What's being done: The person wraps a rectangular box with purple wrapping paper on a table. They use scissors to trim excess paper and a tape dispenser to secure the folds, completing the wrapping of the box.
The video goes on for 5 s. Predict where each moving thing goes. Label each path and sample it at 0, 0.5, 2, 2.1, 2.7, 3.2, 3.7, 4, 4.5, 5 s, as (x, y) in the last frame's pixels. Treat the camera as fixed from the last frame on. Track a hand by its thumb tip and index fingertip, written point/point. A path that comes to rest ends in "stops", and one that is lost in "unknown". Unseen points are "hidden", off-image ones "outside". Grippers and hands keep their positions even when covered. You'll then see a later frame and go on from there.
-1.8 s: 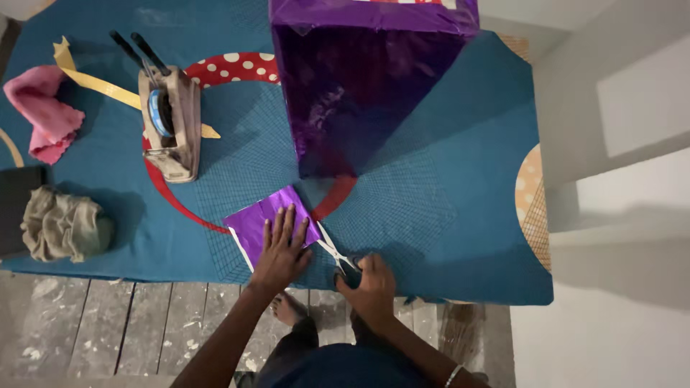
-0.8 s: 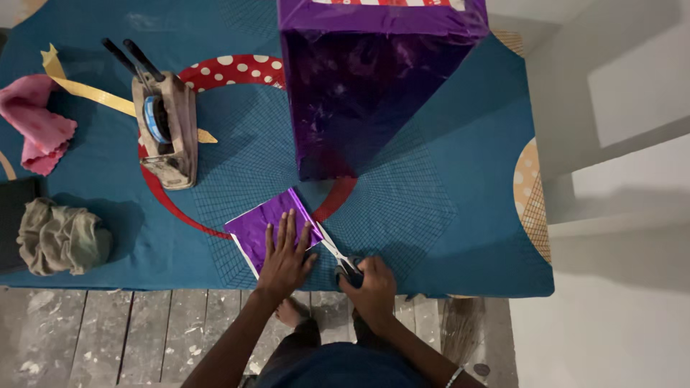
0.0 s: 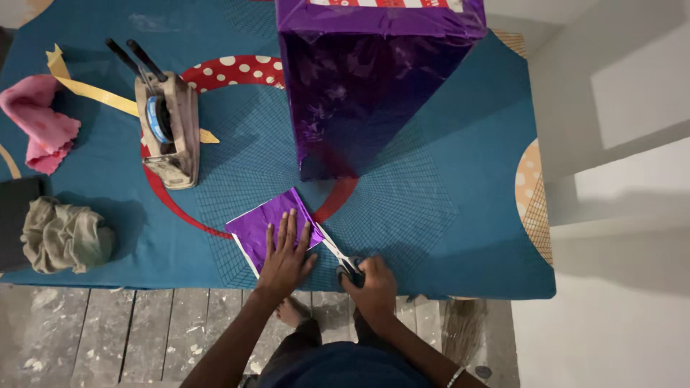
left hand: (316, 255)/(307, 221) (316, 255)/(306, 221) (309, 240)/(294, 212) (310, 240)/(292, 213) (309, 240)/(292, 213) (310, 240)/(290, 213) (308, 240)/(290, 214) (309, 240)/(290, 213) (313, 244)/(301, 208) (316, 245)/(296, 206)

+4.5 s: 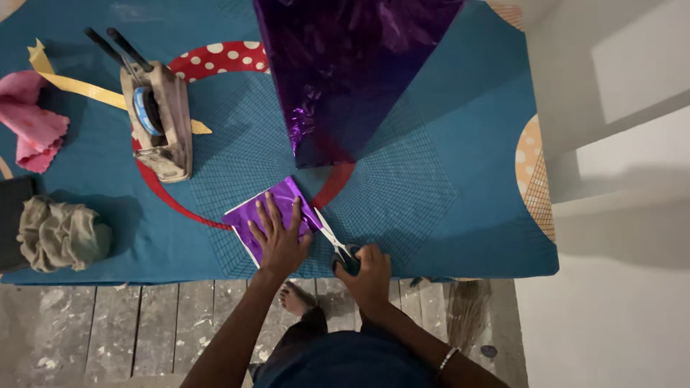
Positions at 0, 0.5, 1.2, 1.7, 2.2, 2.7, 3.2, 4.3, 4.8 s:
black-handled scissors: (337, 245) (337, 246) (334, 241) (333, 239) (332, 240) (331, 237) (330, 234) stops
right hand: (338, 264)/(357, 260) (339, 266)/(358, 260) (335, 260)/(355, 253) (334, 261)/(354, 254) (335, 260)/(354, 253) (333, 257)/(352, 251) (331, 256)/(351, 248) (330, 251)/(350, 244) (329, 251)/(348, 241)

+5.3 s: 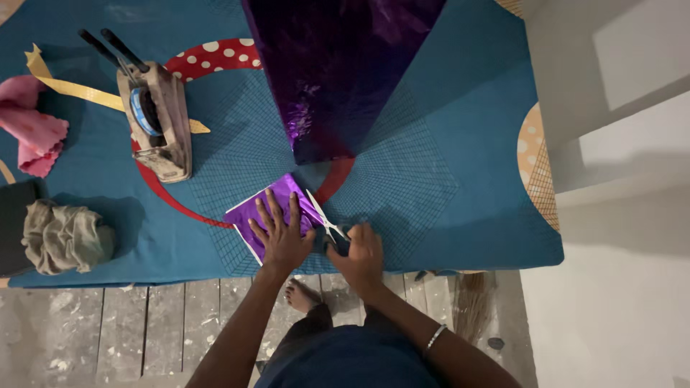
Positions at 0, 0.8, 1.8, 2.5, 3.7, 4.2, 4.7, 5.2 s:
black-handled scissors: (328, 226) (325, 219) (320, 211) (320, 203) (319, 199) (318, 198) (317, 194) (317, 192)
right hand: (330, 244)/(348, 238) (326, 241)/(345, 229) (324, 232)/(343, 218) (320, 223)/(341, 213) (319, 217)/(339, 206) (319, 217)/(339, 204) (318, 215)/(339, 201) (318, 212)/(339, 198)

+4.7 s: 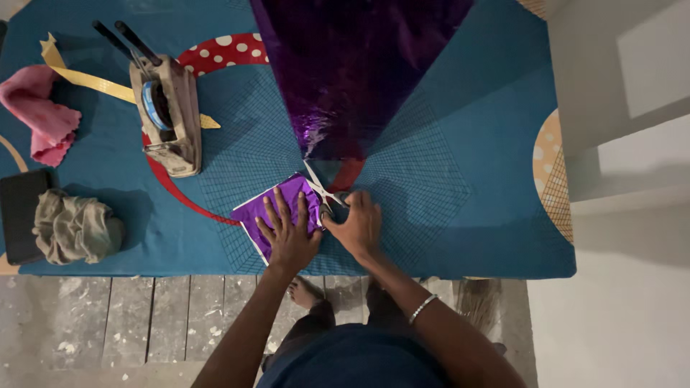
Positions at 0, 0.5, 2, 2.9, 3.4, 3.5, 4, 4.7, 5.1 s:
black-handled scissors: (325, 194) (326, 191) (379, 206) (475, 183) (478, 196) stops
purple foil wrapping paper sheet: (278, 214) (278, 215) (282, 217) (280, 214) (283, 216) (283, 218) (293, 214) (282, 220) (282, 214)
purple foil paper offcut: hidden hidden hidden hidden hidden hidden (276, 215) (234, 203) (219, 191)
left hand: (320, 230)/(299, 194) (322, 231)/(300, 194) (321, 235)/(302, 195) (317, 232)/(308, 199) (321, 237)/(300, 200) (320, 236)/(295, 201) (302, 231)/(296, 212) (231, 219)/(242, 235) (209, 206)/(225, 219)
right hand: (325, 215)/(347, 202) (324, 212)/(347, 199) (385, 220)/(396, 208) (479, 195)/(494, 185) (358, 219)/(364, 201) (335, 220)/(341, 201) (307, 215)/(320, 201) (306, 225)/(323, 218) (312, 216)/(322, 214)

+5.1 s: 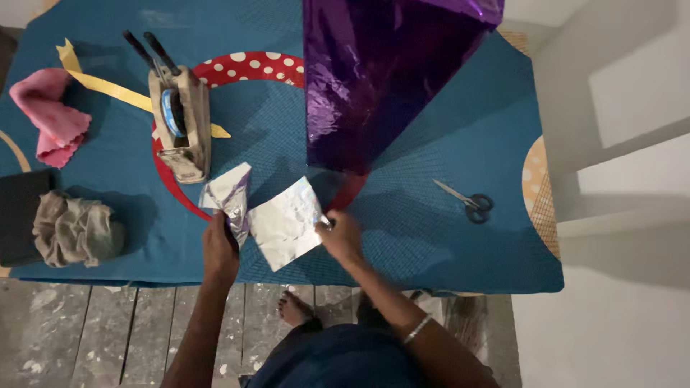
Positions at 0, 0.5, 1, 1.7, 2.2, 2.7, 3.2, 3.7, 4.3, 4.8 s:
purple foil wrapping paper sheet: (286, 222) (389, 196) (484, 174) (523, 151) (473, 159) (521, 141) (559, 87) outside outside outside
purple foil paper offcut: (229, 197) (330, 204) (395, 186) (399, 159) hidden hidden hidden (436, 164) stops
left hand: (217, 212)/(232, 226) (339, 221)/(339, 221) (411, 200)/(412, 192) (437, 182)/(429, 171) (435, 147)/(444, 151) (485, 148)/(490, 141) (473, 90)/(473, 75) outside outside outside
right hand: (315, 224)/(324, 223) (408, 189)/(409, 190) (496, 178)/(495, 182) (526, 166)/(524, 175) (522, 155)/(526, 160) (560, 135)/(561, 133) (648, 102)/(642, 88) outside outside (436, 37)/outside

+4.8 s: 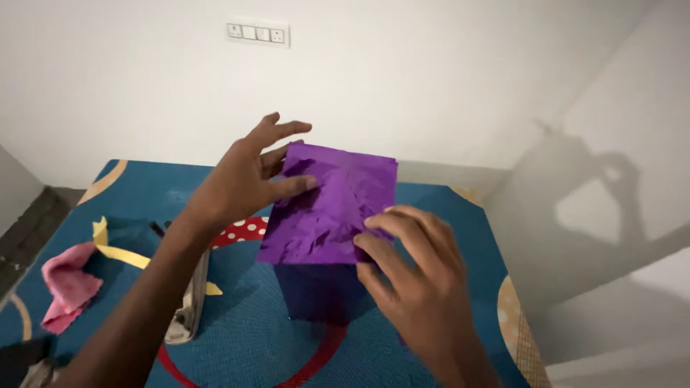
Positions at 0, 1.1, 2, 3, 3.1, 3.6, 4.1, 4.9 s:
left hand: (313, 185)/(308, 126) (307, 174)/(316, 143) (266, 151)/(264, 119) (197, 344)/(194, 337) (183, 349)/(180, 342) (156, 321)/(152, 310) (153, 323)/(155, 313) (146, 329)/(153, 322)
right hand: (356, 263)/(362, 240) (336, 278)/(356, 239) (363, 287)/(398, 242) (210, 357)/(209, 348) (201, 356)/(201, 348) (180, 314)/(184, 306) (181, 311)/(182, 308) (177, 311)/(186, 302)

